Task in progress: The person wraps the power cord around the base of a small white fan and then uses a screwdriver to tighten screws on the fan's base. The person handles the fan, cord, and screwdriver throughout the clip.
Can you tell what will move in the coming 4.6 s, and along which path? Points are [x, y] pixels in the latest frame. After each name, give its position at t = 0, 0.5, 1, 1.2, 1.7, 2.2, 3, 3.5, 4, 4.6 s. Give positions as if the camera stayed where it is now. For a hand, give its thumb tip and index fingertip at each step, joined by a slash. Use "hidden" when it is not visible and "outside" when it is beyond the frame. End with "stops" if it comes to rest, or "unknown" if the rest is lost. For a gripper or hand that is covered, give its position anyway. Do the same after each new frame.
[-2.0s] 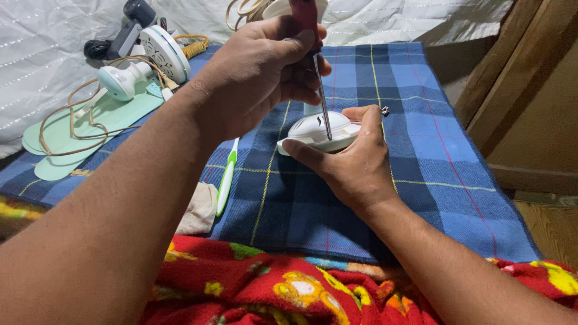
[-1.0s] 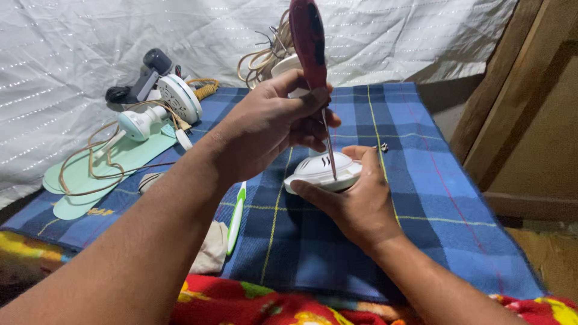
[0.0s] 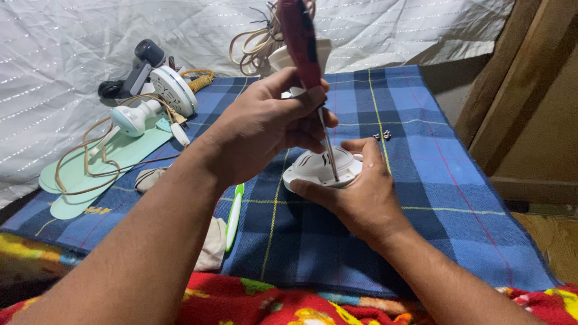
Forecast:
red-handled screwdriver: [314, 88] [331, 96] [320, 96] [329, 94] [308, 105] [323, 105] [285, 99] [280, 94] [267, 98] [265, 93]
small white fan with bundled cord: [316, 153] [321, 151] [315, 159] [315, 160] [317, 170] [337, 146] [324, 136] [319, 137] [312, 135] [314, 132]
left hand: [317, 90]/[329, 90] [325, 106]/[350, 101] [320, 106]/[337, 104] [331, 107]/[339, 106] [329, 119]/[325, 116] [326, 144]/[338, 148] [289, 136]/[299, 138] [281, 127]/[290, 130] [275, 128]/[282, 132] [272, 125]/[277, 125]
right hand: [295, 188]/[346, 146] [295, 195]/[339, 143] [296, 195]/[343, 144] [294, 198]/[335, 141] [292, 198]/[340, 148] [305, 196]/[344, 149] [313, 151]/[319, 152] [313, 151]/[317, 152] [304, 152]/[319, 152] [308, 147]/[320, 150]

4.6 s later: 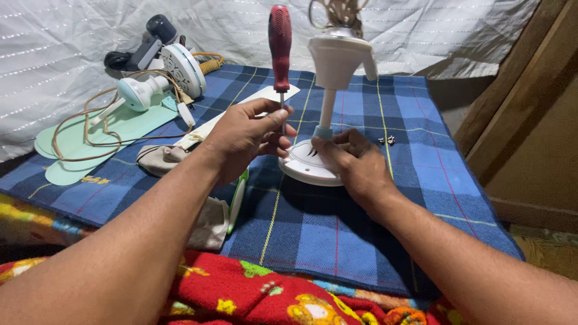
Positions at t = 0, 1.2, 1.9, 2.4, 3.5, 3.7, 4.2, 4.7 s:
red-handled screwdriver: [281, 83] [282, 69] [290, 80] [267, 83] [291, 121] stops
left hand: [284, 115]/[288, 116] [289, 114]/[288, 122] [293, 120]/[288, 119] [288, 116]/[278, 117] [278, 153]/[278, 150] [273, 158]/[270, 154] [284, 157]/[279, 153] [281, 159]/[273, 156]

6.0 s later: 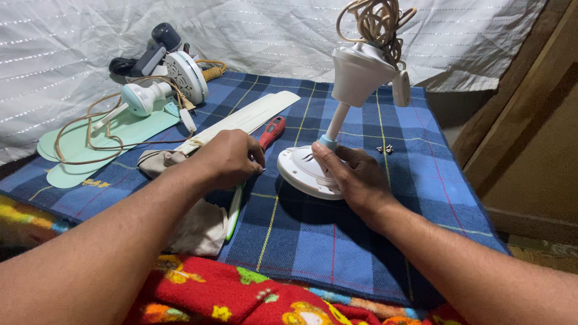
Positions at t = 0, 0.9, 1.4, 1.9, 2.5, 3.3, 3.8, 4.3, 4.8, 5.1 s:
red-handled screwdriver: [264, 141] [269, 134] [267, 86] [286, 93] [304, 90] [287, 84] [292, 84] [293, 86] [305, 93] [297, 97]
small white fan with bundled cord: [331, 135] [327, 135] [323, 137] [321, 139] stops
left hand: [259, 169]/[261, 164] [273, 147]/[251, 136] [273, 77]/[268, 84] [290, 78]/[286, 78] [300, 87]/[318, 91] [300, 90]/[299, 88] [303, 85]/[311, 90] [296, 95]/[314, 91] [302, 105]/[321, 109] [299, 108]/[312, 111]
right hand: [318, 149]/[315, 157] [324, 140]/[316, 162] [327, 141]/[318, 153] [324, 146]/[317, 145] [321, 146]/[312, 150] stops

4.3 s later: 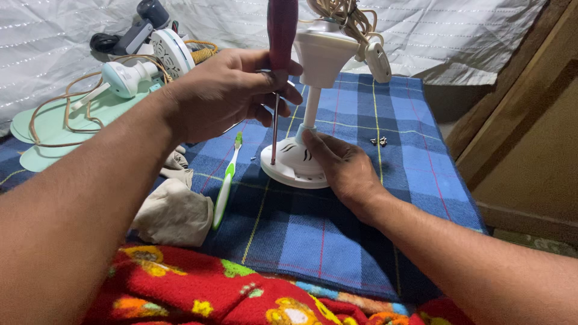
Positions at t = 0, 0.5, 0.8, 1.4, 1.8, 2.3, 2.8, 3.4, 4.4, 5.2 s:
red-handled screwdriver: [279, 69] [291, 77] [282, 81] [274, 77] [261, 75] [277, 74] [281, 74] [278, 72] [285, 78] [251, 84]
left hand: [282, 79]/[302, 76] [287, 90]/[309, 96] [283, 93]/[299, 97] [287, 94]/[289, 91] [283, 70]/[282, 76] [292, 78]/[282, 77] [283, 73]/[295, 84] [276, 65]/[295, 77] [279, 91]/[297, 87] [271, 101]/[260, 88]
right hand: [307, 134]/[304, 141] [307, 135]/[303, 140] [306, 136]/[303, 143] [304, 137]/[304, 144] [309, 135]/[303, 146] [307, 135]/[307, 142] [307, 136]/[306, 143] [307, 137]/[304, 143] [298, 146]/[303, 137] [290, 156]/[298, 141]

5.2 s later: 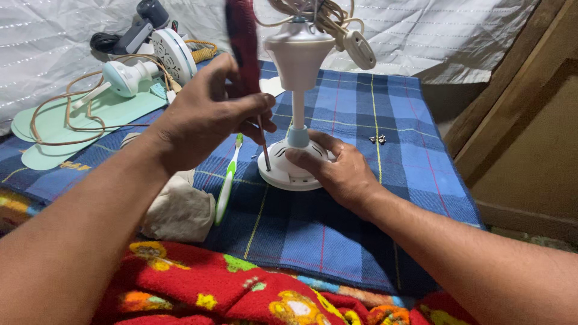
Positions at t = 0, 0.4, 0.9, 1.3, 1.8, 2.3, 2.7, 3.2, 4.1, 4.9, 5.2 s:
red-handled screwdriver: [252, 83] [250, 79] [257, 80] [261, 81] [256, 81] [259, 83] [270, 86] [248, 85] [265, 86] [244, 127] [241, 137]
left hand: [271, 99]/[261, 87] [251, 77]/[265, 78] [278, 91]/[269, 84] [282, 97]/[267, 82] [278, 93]/[268, 82] [262, 120]/[278, 106] [275, 118]/[276, 123] [271, 113]/[284, 116] [276, 122]/[265, 127] [242, 148]/[233, 154] [233, 154]/[220, 151]

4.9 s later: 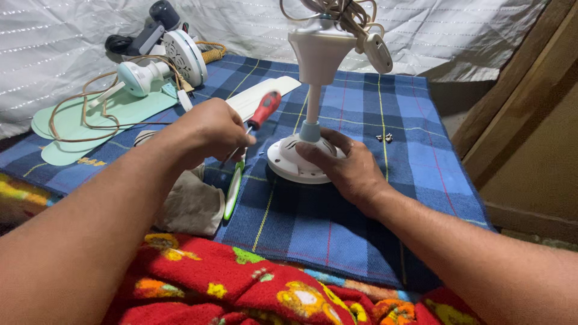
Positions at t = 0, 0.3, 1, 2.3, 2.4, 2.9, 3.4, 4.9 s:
red-handled screwdriver: [255, 123] [251, 133] [257, 142] [257, 142] [257, 142] [257, 142] [257, 142] [279, 55]
small white fan with bundled cord: [311, 123] [311, 123] [312, 123] [322, 122] [323, 122] [325, 121] [322, 122] [321, 116]
small metal screw: [278, 161] [278, 161] [278, 160] [262, 153] stops
left hand: [253, 143]/[244, 149] [243, 150]/[231, 147] [279, 160]/[274, 155] [257, 145]/[258, 144] [254, 131]/[256, 129] [294, 41]/[287, 60] [290, 54]/[287, 64] [283, 27]/[287, 39]
right hand: [300, 149]/[312, 134] [301, 147]/[314, 134] [300, 148]/[315, 134] [304, 144]/[320, 135] [305, 144]/[321, 134] [321, 143]/[323, 137] [314, 141]/[321, 134] [302, 149]/[312, 135]

